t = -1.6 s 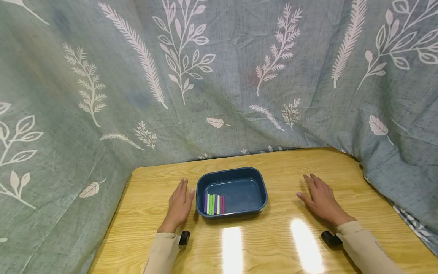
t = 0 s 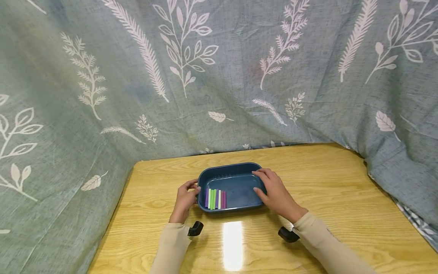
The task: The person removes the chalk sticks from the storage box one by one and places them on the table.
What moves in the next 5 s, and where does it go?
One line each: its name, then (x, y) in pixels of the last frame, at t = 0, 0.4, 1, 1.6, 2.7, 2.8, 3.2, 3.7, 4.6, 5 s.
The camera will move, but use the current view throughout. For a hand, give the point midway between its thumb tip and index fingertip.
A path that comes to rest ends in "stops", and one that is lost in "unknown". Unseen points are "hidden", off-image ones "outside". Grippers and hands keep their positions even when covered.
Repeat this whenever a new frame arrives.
magenta chalk stick: (225, 199) (225, 199) (225, 199) (225, 199) (226, 199) (226, 198) (227, 198) (231, 197) (233, 185) (250, 180)
right hand: (248, 182) (235, 184) (225, 188) (223, 191) (221, 197) (221, 196) (222, 192) (224, 189) (229, 177) (246, 170)

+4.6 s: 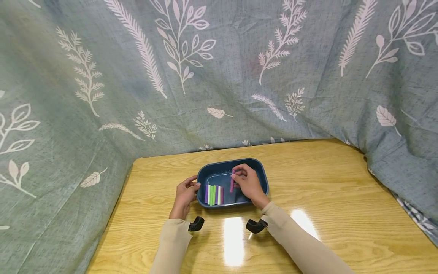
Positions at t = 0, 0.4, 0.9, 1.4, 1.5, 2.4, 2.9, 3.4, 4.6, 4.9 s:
magenta chalk stick: (232, 182) (249, 176) (282, 180) (293, 191) stops
right hand: (228, 174) (245, 167) (277, 172) (286, 183) (287, 183) (287, 177) (266, 173) (241, 177) (221, 183) (219, 183)

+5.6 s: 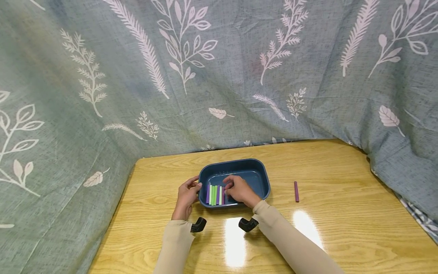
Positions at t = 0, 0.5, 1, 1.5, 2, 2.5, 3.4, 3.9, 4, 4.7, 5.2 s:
magenta chalk stick: (223, 196) (223, 196) (224, 195) (225, 194) (228, 189) (235, 183) (280, 178) (300, 185) (300, 187) (304, 190) (299, 192)
right hand: (219, 189) (218, 192) (218, 193) (219, 190) (222, 182) (230, 176) (275, 169) (294, 177) (296, 178) (299, 182) (298, 182)

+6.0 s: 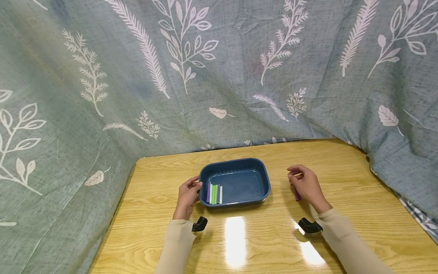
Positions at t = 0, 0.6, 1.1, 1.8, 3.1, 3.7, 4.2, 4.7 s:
right hand: (285, 173) (266, 171) (251, 171) (232, 177) (216, 183) (216, 189) (217, 192) (218, 188)

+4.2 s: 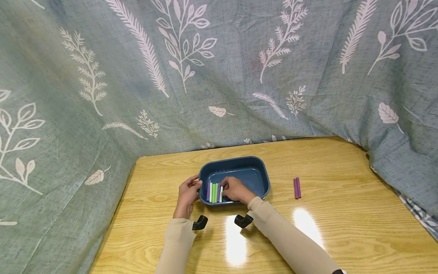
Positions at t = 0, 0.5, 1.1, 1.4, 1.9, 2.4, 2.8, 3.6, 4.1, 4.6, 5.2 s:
pale mint-white chalk stick: (221, 193) (222, 193) (225, 190) (232, 186) (259, 178) (287, 180) (299, 182) (305, 188) (300, 188) stops
right hand: (216, 191) (217, 187) (218, 182) (226, 177) (254, 167) (282, 169) (295, 172) (300, 179) (299, 179) (295, 174) (276, 168)

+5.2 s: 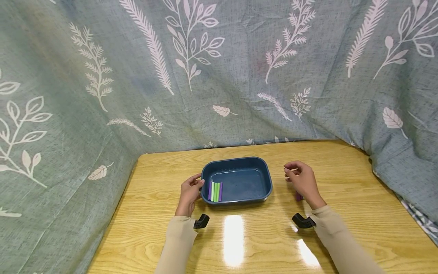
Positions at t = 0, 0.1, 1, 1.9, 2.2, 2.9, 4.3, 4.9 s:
right hand: (280, 168) (276, 168) (243, 170) (223, 179) (221, 179) (215, 181) (217, 191) (217, 192)

